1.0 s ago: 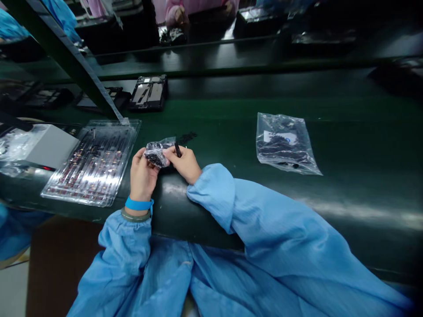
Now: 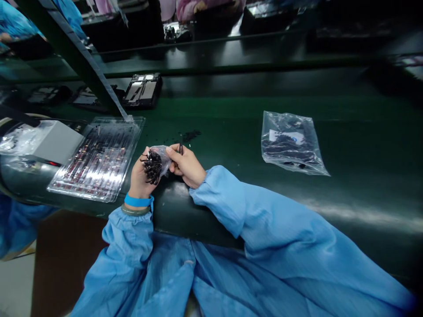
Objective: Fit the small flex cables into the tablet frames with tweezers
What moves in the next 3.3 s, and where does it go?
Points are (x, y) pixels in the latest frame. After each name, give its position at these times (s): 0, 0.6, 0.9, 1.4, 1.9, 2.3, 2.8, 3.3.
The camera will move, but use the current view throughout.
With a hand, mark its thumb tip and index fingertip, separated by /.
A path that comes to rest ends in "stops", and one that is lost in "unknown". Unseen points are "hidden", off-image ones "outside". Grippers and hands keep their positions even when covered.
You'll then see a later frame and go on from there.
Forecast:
small clear plastic bag with white label: (159, 160) (167, 160) (166, 164) (162, 154) (171, 157) (177, 159) (165, 167) (112, 206)
bundle of small black cables with gold ends: (153, 166) (173, 177) (177, 180) (176, 148) (190, 143) (191, 145) (203, 127) (154, 167)
black tweezers: (181, 147) (186, 140) (179, 143) (178, 182) hidden hidden hidden hidden
right hand: (164, 149)/(168, 153) (170, 143)/(172, 144) (163, 147)/(165, 149) (159, 176)/(159, 150) (177, 137)/(171, 140) (182, 136)/(175, 137) (195, 113)/(193, 120) (148, 172)/(149, 168)

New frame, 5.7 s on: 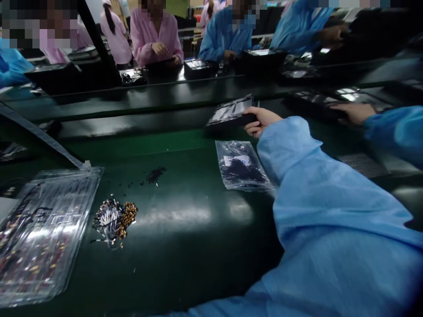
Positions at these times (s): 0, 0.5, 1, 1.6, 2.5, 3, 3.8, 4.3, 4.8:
black tweezers: hidden (227, 233) (306, 201) (290, 195) (286, 192) (210, 214) (201, 202) stops
black tablet frame with silver panel: (231, 113) (191, 211) (196, 238) (200, 257) (196, 256) (190, 265) (185, 261) stops
right hand: (239, 115)/(245, 118) (210, 249)/(212, 248) (310, 190)/(284, 194) (268, 189)/(270, 187) (267, 187)/(268, 186) (196, 220)/(199, 218) (183, 209)/(189, 207) stops

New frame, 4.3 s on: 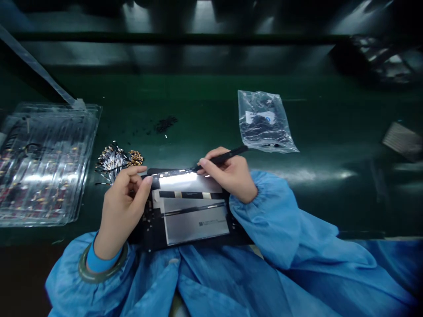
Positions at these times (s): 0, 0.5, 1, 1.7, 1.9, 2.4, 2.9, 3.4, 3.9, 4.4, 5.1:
black tweezers: (221, 158) (222, 157) (226, 156) (240, 159) (200, 181) (186, 169) (180, 145) (206, 138) (220, 167) (211, 159) (202, 152)
thin black flex cable with adhesive strip: hidden hidden hidden outside (148, 177) (119, 140) (103, 148) (130, 151) (128, 147) (163, 154) (161, 161)
thin black flex cable with adhesive strip: hidden hidden hidden hidden hidden hidden (154, 151) (173, 143) (202, 136) (229, 130) (229, 130)
left hand: (149, 180)/(145, 170) (26, 166)/(8, 155) (34, 157)/(26, 149) outside (140, 191)/(142, 200) (128, 154)/(128, 153) (120, 158)/(129, 154) (147, 157)/(147, 150) (144, 152)/(148, 152) (170, 171)/(177, 174) (172, 173)/(179, 173)
right hand: (200, 160)/(204, 162) (200, 158)/(205, 161) (200, 158)/(206, 161) (218, 160)/(210, 168) (185, 181)/(173, 176) (167, 178)/(156, 154) (180, 149)/(167, 146) (189, 134)/(181, 135) (184, 168)/(176, 170) (172, 174)/(163, 167) (170, 161)/(172, 156)

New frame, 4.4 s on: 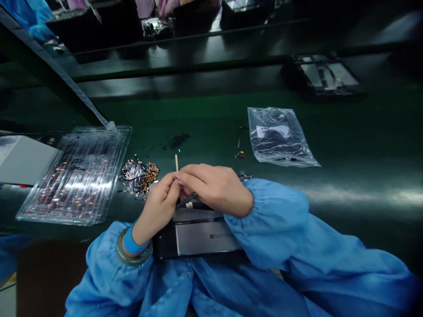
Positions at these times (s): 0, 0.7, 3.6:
black tweezers: (219, 171) (211, 164) (217, 235)
thin black flex cable with adhesive strip: (177, 166) (175, 171) (196, 198)
left hand: (183, 181)/(189, 184) (185, 182)/(191, 183) (151, 216)/(154, 207)
right hand: (185, 183)/(177, 177) (183, 171)/(185, 167) (218, 210)/(198, 207)

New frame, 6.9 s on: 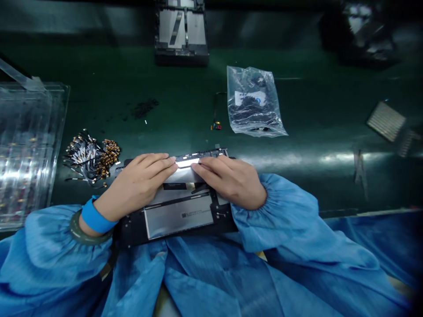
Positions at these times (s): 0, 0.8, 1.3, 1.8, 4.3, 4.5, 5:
black tablet frame with silver panel: (175, 197) (175, 197) (175, 197) (175, 197) (186, 198) (182, 97) outside
black tablet frame with silver panel: (362, 32) (362, 32) (362, 32) (362, 32) (362, 32) (362, 32) outside
left hand: (163, 177)/(179, 170) (161, 177)/(178, 169) (162, 177)/(178, 169) (163, 176)/(178, 168) (155, 153)/(148, 134) (114, 132)/(98, 106) (133, 145)/(137, 135)

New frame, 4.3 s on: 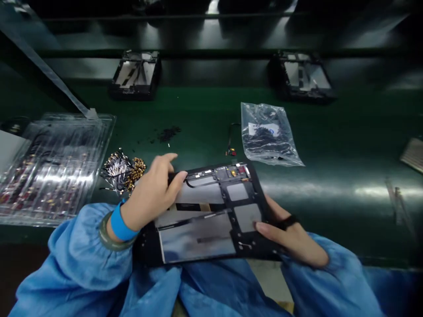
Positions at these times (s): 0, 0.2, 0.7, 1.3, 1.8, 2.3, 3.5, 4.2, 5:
black tweezers: hidden (307, 136) hidden hidden (305, 179) (320, 167) (299, 155) (299, 156) (304, 157)
black tablet frame with silver panel: (205, 216) (210, 137) (178, 57) stops
black tablet frame with silver panel: (304, 76) (304, 76) (282, 49) (288, 41) (198, 165) (211, 228) (209, 224) stops
thin black flex cable with adhesive strip: (230, 141) (230, 141) (230, 141) (230, 141) (230, 141) (230, 141) hidden (212, 145) (211, 147)
left hand: (179, 172)/(174, 156) (151, 154)/(143, 135) (160, 164)/(164, 156) (175, 162)/(173, 156) (159, 177)/(152, 165) (203, 179)/(199, 163) (222, 138)/(219, 140) (218, 156)/(217, 158) (219, 157)/(215, 163)

